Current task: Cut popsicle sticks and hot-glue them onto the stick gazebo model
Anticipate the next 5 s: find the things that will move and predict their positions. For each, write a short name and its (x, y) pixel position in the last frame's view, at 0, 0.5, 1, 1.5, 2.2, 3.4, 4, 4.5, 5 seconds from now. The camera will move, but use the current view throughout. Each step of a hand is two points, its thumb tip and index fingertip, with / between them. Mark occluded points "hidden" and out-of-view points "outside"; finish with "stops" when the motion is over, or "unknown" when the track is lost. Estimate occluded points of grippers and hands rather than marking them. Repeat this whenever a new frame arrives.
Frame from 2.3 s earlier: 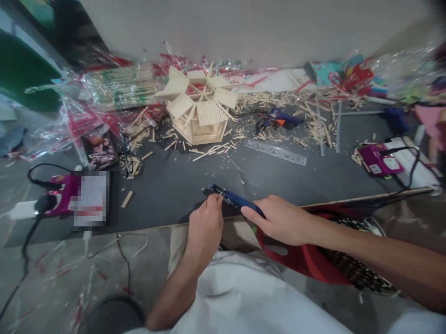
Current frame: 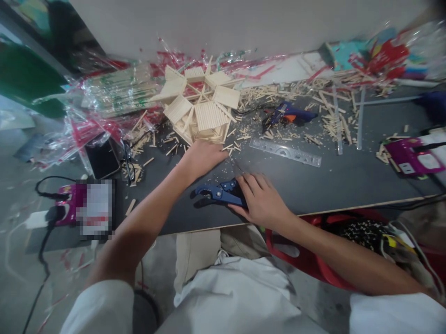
blue hot glue gun with orange trigger: (290, 114) (290, 114) (290, 114) (290, 114) (290, 114) (285, 111) (298, 99) (302, 9) (254, 51)
left hand: (217, 157)/(222, 160) (218, 157)/(219, 158) (216, 158)/(221, 159) (217, 158)/(220, 159) (225, 150)/(223, 149) (229, 157)/(229, 154) stops
right hand: (228, 203)/(235, 179) (228, 206)/(235, 180) (223, 208)/(230, 180) (221, 182)/(229, 176) (225, 143)/(228, 149) (275, 115)/(281, 107) (294, 115)/(305, 96) (279, 59)/(300, 7) (260, 74)/(255, 57)

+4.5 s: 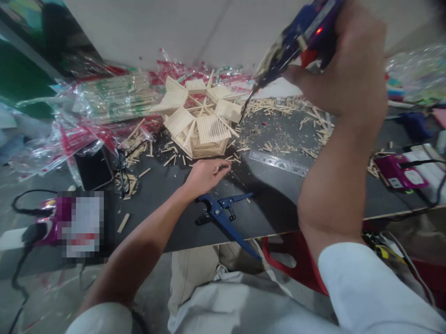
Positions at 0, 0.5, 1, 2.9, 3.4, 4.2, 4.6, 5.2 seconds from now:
blue hot glue gun with orange trigger: (307, 35) (259, 69) (253, 73) (284, 129) stops
short cut wooden stick piece: (222, 166) (223, 168) (222, 167) (220, 165) (223, 182) (230, 134) (229, 132) (227, 128)
left hand: (228, 170)/(231, 166) (228, 170)/(230, 166) (229, 168)/(230, 164) (232, 172)/(230, 167) (230, 189)/(223, 184) (235, 191)/(229, 184) (235, 192)/(230, 185) (234, 188)/(232, 182)
right hand: (284, 79)/(304, 33) (265, 91)/(260, 74) (261, 93)/(256, 81) (280, 119)/(285, 117) (229, 185)/(223, 187) (235, 138)/(229, 139) (236, 139)/(228, 139) (236, 139)/(227, 134)

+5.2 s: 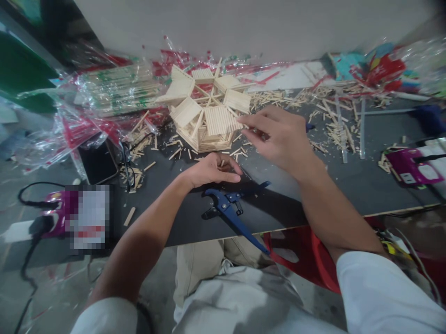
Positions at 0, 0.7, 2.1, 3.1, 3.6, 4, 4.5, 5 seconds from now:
short cut wooden stick piece: (236, 118) (237, 122) (241, 119) (242, 122) stops
thin wooden stick: hidden hidden hidden (201, 153) (195, 149) (197, 146) (199, 137) (202, 129)
left hand: (242, 181)/(239, 176) (242, 178)/(238, 175) (244, 175)/(238, 175) (214, 152)/(214, 162) (205, 148)/(205, 158) (208, 143)/(210, 153) (213, 127)/(214, 149) (212, 123)/(216, 147)
right hand: (245, 130)/(236, 124) (246, 129)/(240, 133) (245, 134)/(241, 122) (247, 133)/(243, 129) stops

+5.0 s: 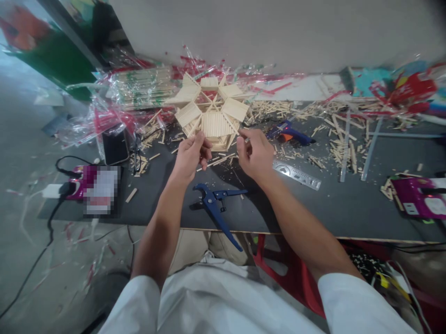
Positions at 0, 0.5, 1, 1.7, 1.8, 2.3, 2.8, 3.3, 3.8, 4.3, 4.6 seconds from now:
thin wooden stick: (199, 130) (199, 128) (199, 127) (196, 128) (197, 127) (198, 126) (199, 127) (200, 128) (199, 127) (201, 141) (219, 164)
right hand: (241, 140)/(238, 135) (248, 129)/(244, 125) (206, 114)/(205, 114) (200, 118)/(205, 118) (200, 119)/(205, 119) (198, 115)/(206, 118) (199, 117)/(205, 118) (202, 117)/(205, 119) (203, 116)/(208, 120) (218, 99)/(218, 97) (220, 173)/(215, 152)

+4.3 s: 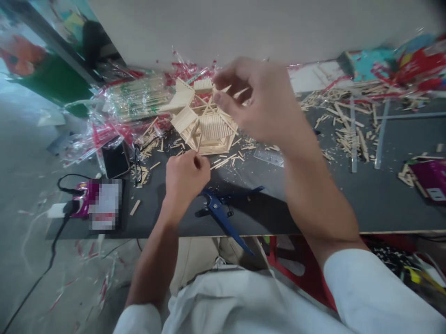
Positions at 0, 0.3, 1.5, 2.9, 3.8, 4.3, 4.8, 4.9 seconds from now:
blue ratchet cutter: (220, 208) (220, 208) (220, 208) (220, 208) (224, 208) (250, 194) (237, 181) (236, 181)
thin wooden stick: (199, 146) (221, 168) (225, 169) (224, 164) (219, 173) (216, 166) (224, 171) (224, 171)
left hand: (197, 157)/(196, 172) (211, 180)/(204, 190) (220, 176)/(219, 177) (226, 165)/(224, 165) (225, 170)/(228, 170) (222, 162)/(220, 171) (223, 171)/(221, 183) (223, 171)/(219, 184)
right hand: (212, 100)/(212, 98) (222, 177)/(216, 156) (224, 167)/(226, 171) (225, 166)/(228, 169) (225, 236)/(229, 192) (256, 209)/(254, 196) (241, 196)/(233, 189) (241, 196)/(234, 189)

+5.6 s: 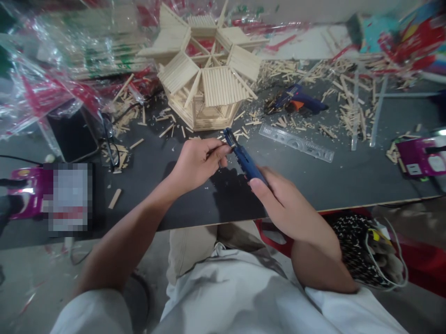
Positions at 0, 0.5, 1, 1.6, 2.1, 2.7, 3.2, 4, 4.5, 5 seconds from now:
blue ratchet cutter: (245, 161) (242, 162) (242, 162) (240, 157) (240, 160) (252, 162) (237, 179) (244, 181) stops
blue hot glue gun with orange trigger: (300, 99) (300, 99) (300, 99) (300, 99) (300, 99) (300, 99) (300, 99) (300, 99) (295, 100) (344, 44)
thin wooden stick: (229, 148) (225, 143) (225, 144) (222, 143) (220, 148) (225, 152) (210, 147) (231, 159) (227, 150) (214, 135)
left hand: (229, 147)/(223, 167) (229, 149)/(223, 167) (228, 149)/(222, 167) (223, 149)/(219, 168) (224, 154)/(218, 173) (230, 153)/(228, 165) (221, 139)/(217, 126) (237, 173)/(238, 144) (232, 162)/(228, 135) (222, 147)/(213, 125)
right hand: (250, 178)/(240, 177) (246, 178)/(238, 164) (248, 176)/(242, 182) (243, 174)/(250, 188) (244, 177)/(252, 189) (256, 175)/(266, 183) (237, 189)/(250, 163) (229, 151)/(232, 159) (289, 111)/(305, 104) (318, 68)/(336, 55)

